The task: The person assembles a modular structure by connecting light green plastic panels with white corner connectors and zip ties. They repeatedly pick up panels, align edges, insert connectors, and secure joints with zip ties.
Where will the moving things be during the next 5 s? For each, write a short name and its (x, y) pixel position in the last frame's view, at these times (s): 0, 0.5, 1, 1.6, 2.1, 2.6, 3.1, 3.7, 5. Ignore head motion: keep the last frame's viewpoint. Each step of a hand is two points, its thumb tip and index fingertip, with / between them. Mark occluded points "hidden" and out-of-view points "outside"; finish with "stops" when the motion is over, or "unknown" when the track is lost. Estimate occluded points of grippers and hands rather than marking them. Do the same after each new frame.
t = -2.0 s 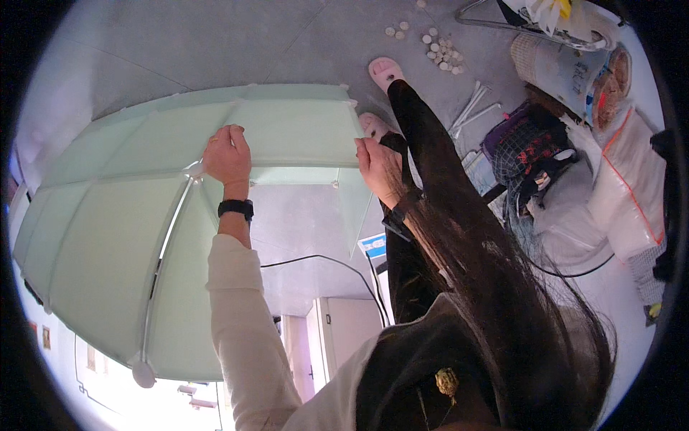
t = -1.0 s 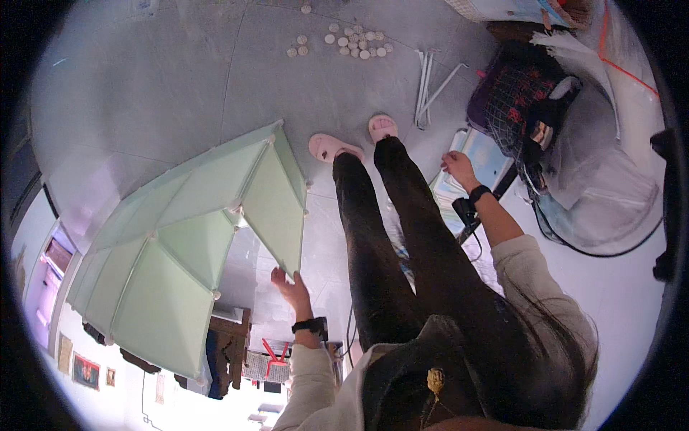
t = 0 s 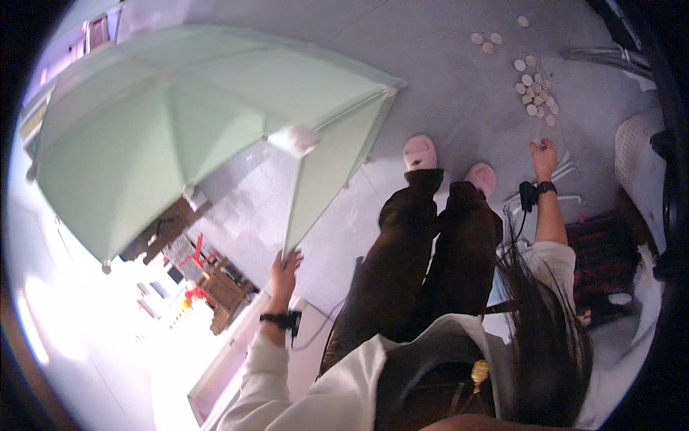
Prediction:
light green modular cube shelf: (188, 124) (181, 146) (173, 168) (173, 166) (180, 161) (180, 156) (176, 153) (175, 140) (191, 143)
white round corner connector: (536, 142) (401, 256) (283, 278) (288, 268) (288, 264) (290, 261) (290, 262) (286, 255) (280, 255)
left hand: (294, 254)/(294, 249) (302, 249)/(302, 239) (298, 261)/(308, 250) (284, 266)/(295, 258) (289, 267)/(293, 255) (290, 259)/(296, 248) (293, 254)/(294, 240) (320, 162)/(299, 123) (337, 101)/(339, 102)
right hand: (531, 144)/(543, 140) (410, 254)/(418, 233) (293, 282)/(305, 270) (291, 268)/(305, 268) (288, 264)/(303, 265) (290, 263)/(302, 260) (287, 260)/(298, 259) (306, 250)/(312, 235) (299, 252)/(290, 236)

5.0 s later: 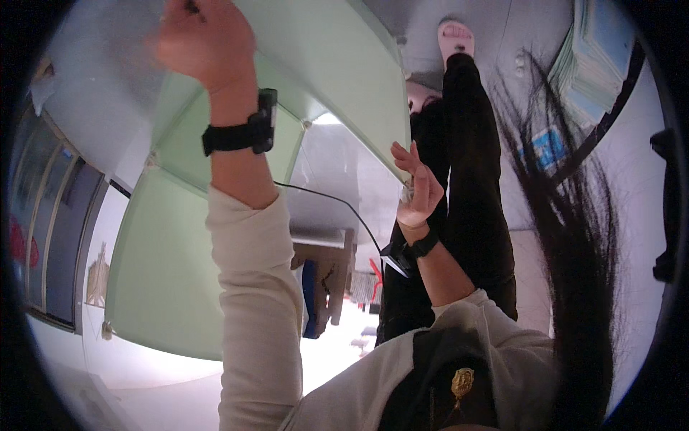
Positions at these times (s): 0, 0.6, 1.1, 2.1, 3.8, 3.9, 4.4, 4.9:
light green modular cube shelf: (199, 183) (182, 215) (190, 137) stops
light green square plastic panel: hidden hidden hidden hidden (603, 272) (596, 278) (467, 308) (383, 280)
left hand: outside outside (399, 198)/(360, 175) (449, 190)/(443, 184) (512, 288)/(504, 265) (503, 293)/(496, 271) (403, 275)/(402, 258) (363, 243)/(369, 228)
right hand: (424, 169)/(398, 163) (406, 153)/(402, 141) (541, 154)/(533, 152) (590, 88)/(586, 81) (602, 299)/(602, 288) (602, 301)/(601, 291) (535, 366)/(532, 357) (457, 395)/(461, 387)

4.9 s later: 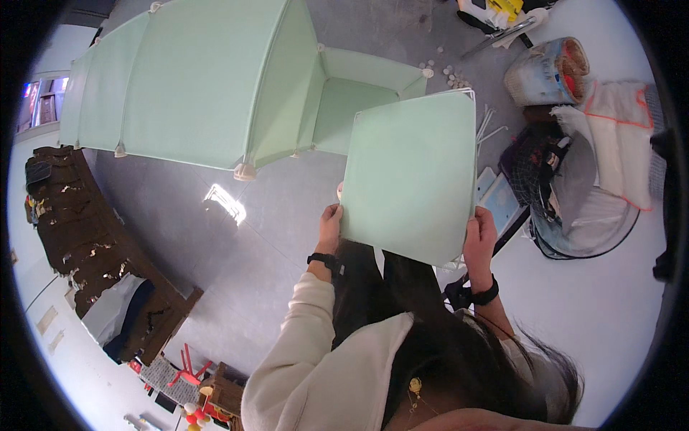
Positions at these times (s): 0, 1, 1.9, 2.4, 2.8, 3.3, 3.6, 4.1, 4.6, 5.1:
light green square plastic panel: (409, 176) (483, 121) (451, 141) (420, 127) (410, 130) (384, 115) (371, 117) stops
light green square plastic panel: hidden (354, 142) (331, 100) (331, 100) (331, 100) hidden hidden hidden hidden hidden
left hand: (341, 207)/(344, 206) (322, 205)/(324, 205) (375, 169)/(348, 154) (359, 127)/(353, 133) (345, 123)/(346, 129) (321, 168)/(324, 166) (308, 158)/(309, 159) (308, 162)/(307, 162) (297, 161)/(291, 159) (299, 161)/(292, 160)
right hand: (472, 219)/(471, 211) (550, 155)/(548, 147) (528, 168)/(524, 161) (502, 145)/(491, 153) (466, 158)/(460, 160) (440, 128)/(436, 130) (425, 128)/(422, 130) (423, 132)/(421, 136) stops

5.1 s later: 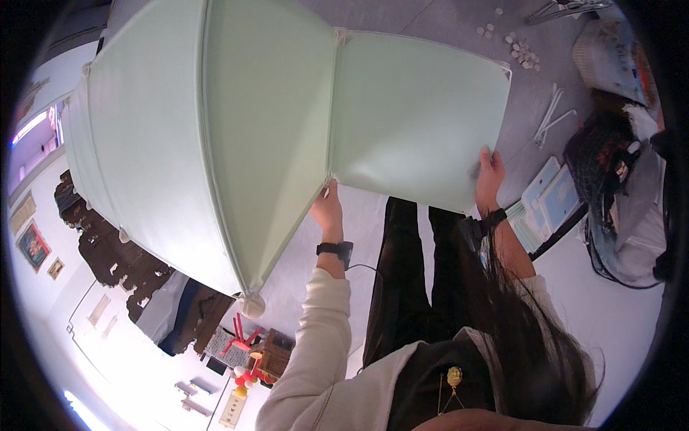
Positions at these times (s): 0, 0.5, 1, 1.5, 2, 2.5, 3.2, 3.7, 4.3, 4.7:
light green square plastic panel: (418, 116) (416, 118) (411, 120) (414, 114) (414, 112) (419, 109) (416, 114) (424, 96) (417, 101) (421, 94)
left hand: (332, 182)/(325, 180) (331, 183)/(325, 180) (374, 120)/(370, 112) (318, 41)/(310, 40) (310, 52)/(302, 52) (312, 53)/(305, 52) (368, 32)/(360, 27) (493, 88)/(483, 70) (492, 87)/(491, 74) (490, 86)/(480, 65)
right hand: (485, 149)/(480, 152) (477, 147)/(474, 154) (492, 113)/(484, 114) (483, 107)/(480, 113) (483, 109)/(484, 117) (480, 106)/(483, 112) (495, 98)/(494, 97) (494, 80)/(487, 65) (507, 85)/(500, 69) (501, 83)/(495, 67)

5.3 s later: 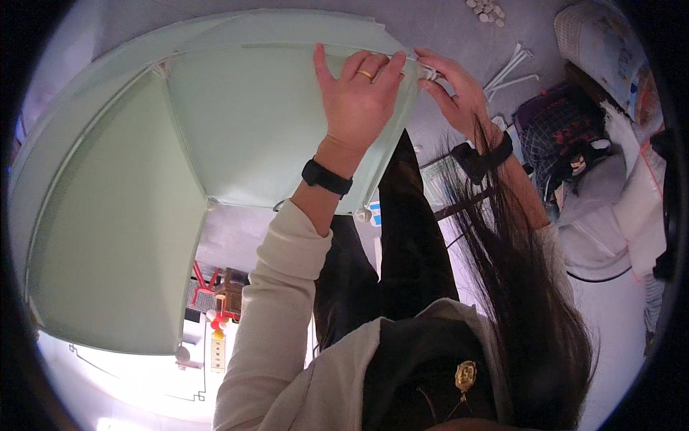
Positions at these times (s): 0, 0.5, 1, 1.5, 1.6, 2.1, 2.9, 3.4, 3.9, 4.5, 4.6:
left hand: (397, 75)/(400, 59) (395, 82)/(402, 63) (386, 81)/(396, 64) (391, 80)/(397, 63) (389, 81)/(396, 64) (389, 81)/(398, 67) (391, 79)/(394, 73) (243, 48)/(236, 35) (216, 15)/(214, 12) (229, 20)/(229, 26) (229, 20)/(226, 17)
right hand: (423, 85)/(421, 59) (422, 87)/(418, 61) (426, 87)/(421, 63) (426, 89)/(419, 63) (424, 90)/(419, 62) (423, 90)/(420, 64) (419, 92)/(416, 65) (430, 58)/(405, 59) (414, 17)/(373, 29) (404, 29)/(381, 39) (401, 27)/(379, 37)

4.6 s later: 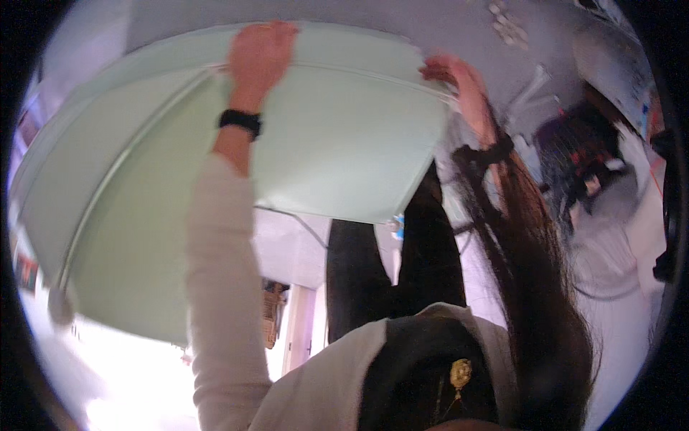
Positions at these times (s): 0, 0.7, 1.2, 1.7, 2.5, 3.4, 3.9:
light green modular cube shelf: (199, 172) (208, 156) (202, 151) (205, 149) (199, 146) (207, 174) (207, 174)
left hand: (293, 33)/(286, 29) (32, 291)/(51, 234) (89, 311)/(88, 295) (83, 311)/(84, 309) (71, 285)/(77, 290) (38, 226)/(30, 198) (355, 230)/(354, 220)
right hand: (449, 59)/(427, 64) (448, 61)/(425, 67) (456, 66)/(437, 80) (451, 64)/(424, 81) (426, 68)/(401, 79) (470, 79)/(453, 71) (390, 222)/(394, 209)

